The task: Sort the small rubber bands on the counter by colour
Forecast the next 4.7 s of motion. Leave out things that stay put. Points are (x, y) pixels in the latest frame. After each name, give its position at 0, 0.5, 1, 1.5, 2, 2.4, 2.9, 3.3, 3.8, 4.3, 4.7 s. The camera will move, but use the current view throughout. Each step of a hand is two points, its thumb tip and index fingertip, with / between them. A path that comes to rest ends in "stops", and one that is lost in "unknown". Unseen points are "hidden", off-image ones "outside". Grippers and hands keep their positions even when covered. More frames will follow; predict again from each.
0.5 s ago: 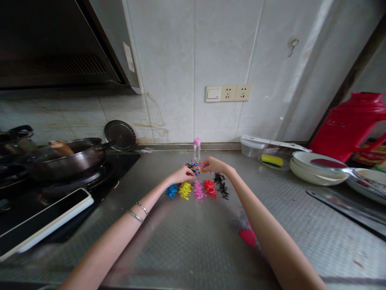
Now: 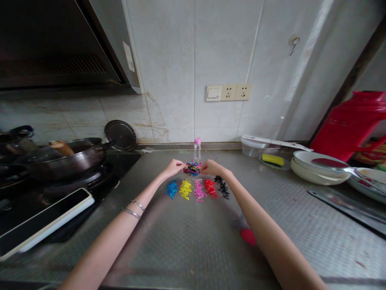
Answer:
small blue rubber band: hidden hidden hidden hidden (193, 175) (185, 170) (170, 183) hidden hidden hidden hidden
small blue rubber band: hidden hidden hidden hidden hidden hidden (197, 171) (186, 172) (166, 188) hidden hidden
left hand: (187, 166)/(186, 171) (184, 168)/(185, 171) (185, 172)/(186, 173) (193, 177)/(194, 176) (193, 176)/(194, 176) (185, 170)/(186, 171) (170, 183)/(171, 184) (167, 178)/(168, 179) (167, 177)/(168, 178) (171, 177)/(172, 178) (185, 173)/(187, 173)
right hand: (204, 173)/(202, 175) (200, 173)/(198, 173) (199, 174)/(198, 173) (202, 171)/(200, 173) (205, 173)/(203, 175) (200, 173)/(196, 173) (200, 172)/(199, 174) (190, 173)/(188, 174) (169, 188)/(168, 187) (205, 169)/(206, 174) (207, 172)/(208, 176)

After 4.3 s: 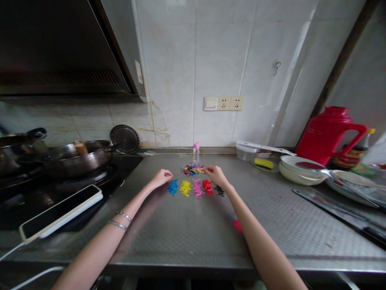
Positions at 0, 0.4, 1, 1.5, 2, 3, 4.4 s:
small blue rubber band: hidden hidden (189, 171) (176, 174) (173, 181) hidden hidden
left hand: (172, 177)/(173, 178) (186, 174)/(187, 173) (189, 172)/(189, 172) (176, 174)/(177, 175) (172, 181)/(173, 181) stops
right hand: (204, 169)/(204, 174) (205, 173)/(206, 177) (205, 174)/(206, 177) (205, 174)/(206, 177) (205, 175)/(205, 177) (207, 174)/(205, 173) (208, 168)/(204, 164)

